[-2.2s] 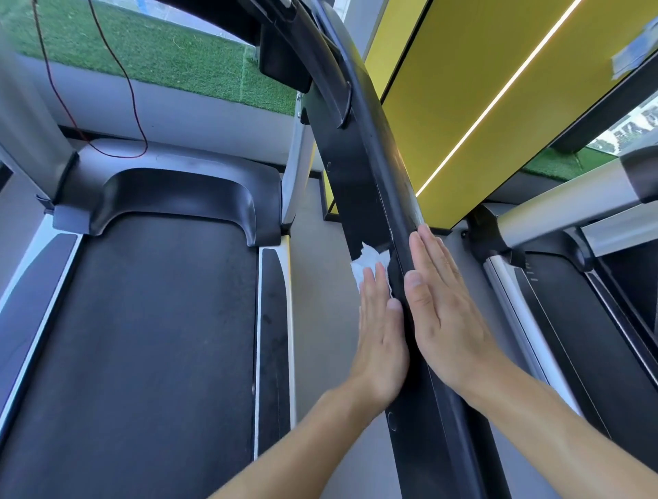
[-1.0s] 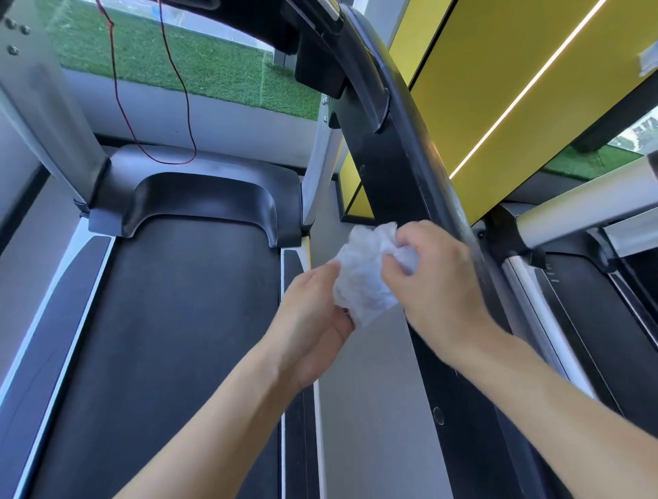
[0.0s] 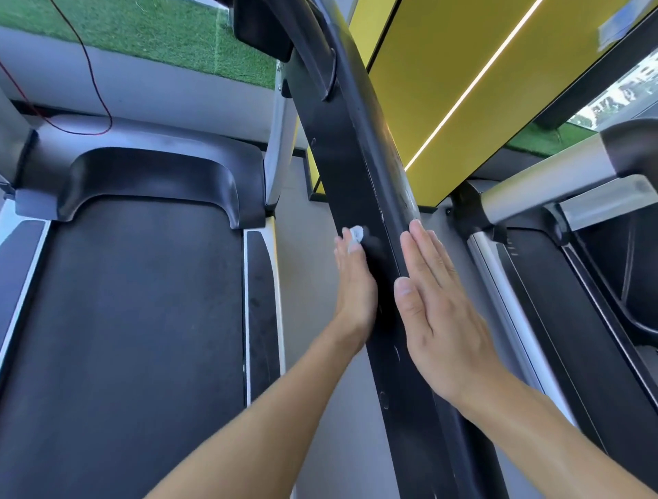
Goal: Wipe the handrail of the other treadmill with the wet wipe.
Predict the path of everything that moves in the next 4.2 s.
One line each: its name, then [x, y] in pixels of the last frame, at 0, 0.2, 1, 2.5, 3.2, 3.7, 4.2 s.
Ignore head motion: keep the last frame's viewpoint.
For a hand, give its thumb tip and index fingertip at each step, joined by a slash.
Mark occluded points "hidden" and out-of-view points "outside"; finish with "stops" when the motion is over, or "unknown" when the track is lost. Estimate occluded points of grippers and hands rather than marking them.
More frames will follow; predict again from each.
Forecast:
white wet wipe: [356, 235] [369, 285] [392, 295] [364, 260] [376, 312] [366, 279] [397, 312]
left hand: [359, 230]/[353, 227] [372, 295]/[364, 269] [403, 301]/[388, 268] [369, 274]/[389, 277] [379, 332]/[367, 288] [371, 296]/[374, 263] [404, 336]/[394, 287]
right hand: [402, 278]/[406, 228] [406, 276]/[405, 227] [425, 311]/[424, 256] [429, 326]/[425, 257] [436, 331]/[431, 268] [437, 352]/[440, 289] [463, 429]/[458, 342]

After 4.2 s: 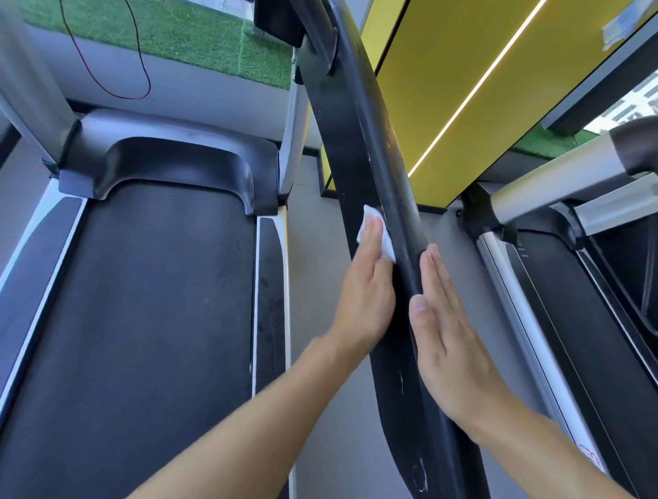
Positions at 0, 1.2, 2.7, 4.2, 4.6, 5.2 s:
white wet wipe: [376, 231] [382, 260] [390, 246] [384, 262] [387, 301] [367, 291]
left hand: [381, 248]/[376, 213] [383, 273]/[378, 234] [391, 275]/[389, 238] [387, 292]/[411, 275] [403, 334]/[395, 289] [380, 310]/[371, 278]
right hand: [416, 294]/[423, 245] [415, 303]/[428, 251] [423, 333]/[437, 277] [429, 342]/[438, 280] [432, 341]/[438, 282] [431, 375]/[441, 312]

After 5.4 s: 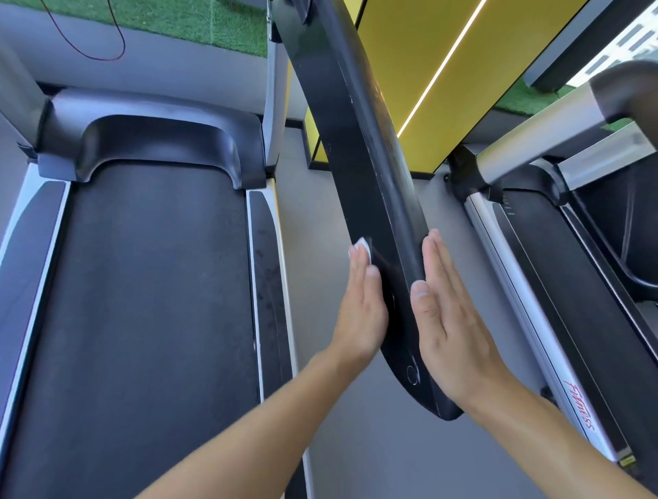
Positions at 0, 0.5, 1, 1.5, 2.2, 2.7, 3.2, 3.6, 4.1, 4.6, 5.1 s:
white wet wipe: [362, 248] [364, 232] [348, 207] [386, 295] [392, 296] [385, 348] [399, 345] [414, 404] [392, 364] [410, 387] [403, 377]
left hand: [370, 265]/[360, 240] [386, 251]/[406, 226] [355, 219]/[351, 192] [401, 293]/[437, 305] [400, 315]/[410, 275] [395, 368]/[399, 327] [423, 371]/[421, 317] [433, 448]/[420, 382] [410, 391]/[398, 340] [427, 418]/[415, 364] [409, 406]/[411, 363]
right hand: [420, 285]/[427, 235] [426, 305]/[433, 254] [427, 306]/[435, 252] [438, 336]/[439, 281] [441, 337]/[439, 285] [443, 343]/[441, 285] [446, 339]/[441, 284] stops

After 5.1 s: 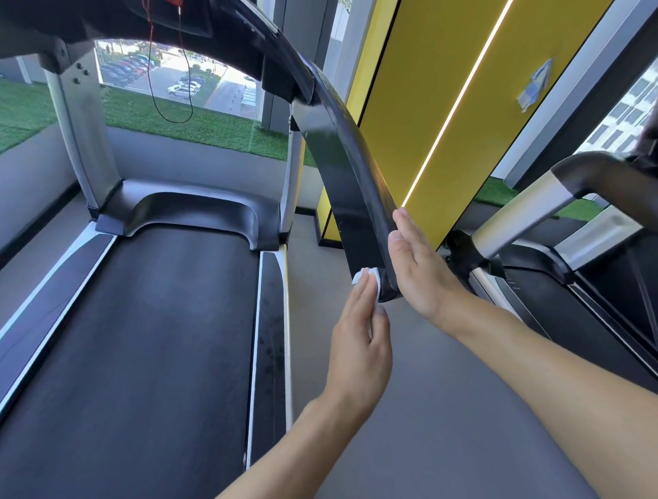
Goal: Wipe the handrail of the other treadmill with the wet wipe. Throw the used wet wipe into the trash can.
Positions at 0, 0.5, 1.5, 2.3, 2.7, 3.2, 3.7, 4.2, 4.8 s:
white wet wipe: [367, 279] [355, 284] [346, 293] [358, 305] [389, 349] outside hidden hidden hidden
left hand: [374, 305]/[373, 268] [348, 291]/[361, 301] [338, 291]/[354, 284] [365, 297]/[365, 295] [403, 362]/[390, 327] unknown
right hand: [394, 232]/[395, 208] [393, 232]/[397, 208] [393, 236]/[398, 211] [449, 284]/[429, 297] [430, 350]/[395, 356] unknown

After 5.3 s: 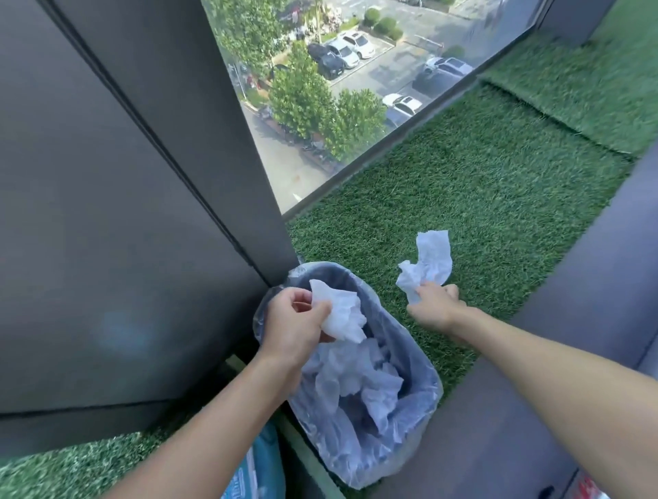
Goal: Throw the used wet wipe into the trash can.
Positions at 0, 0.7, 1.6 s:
white wet wipe: [338, 311] [341, 352] [341, 352]
flat white wipe: [434, 255] [434, 255] [414, 225]
small trash can with plastic liner: [352, 376] [349, 369] [384, 327]
left hand: [324, 303]/[321, 303] [287, 341]/[298, 320] [326, 318]/[304, 285]
right hand: [418, 310]/[416, 307] [424, 325]/[401, 317] [455, 240]/[431, 233]

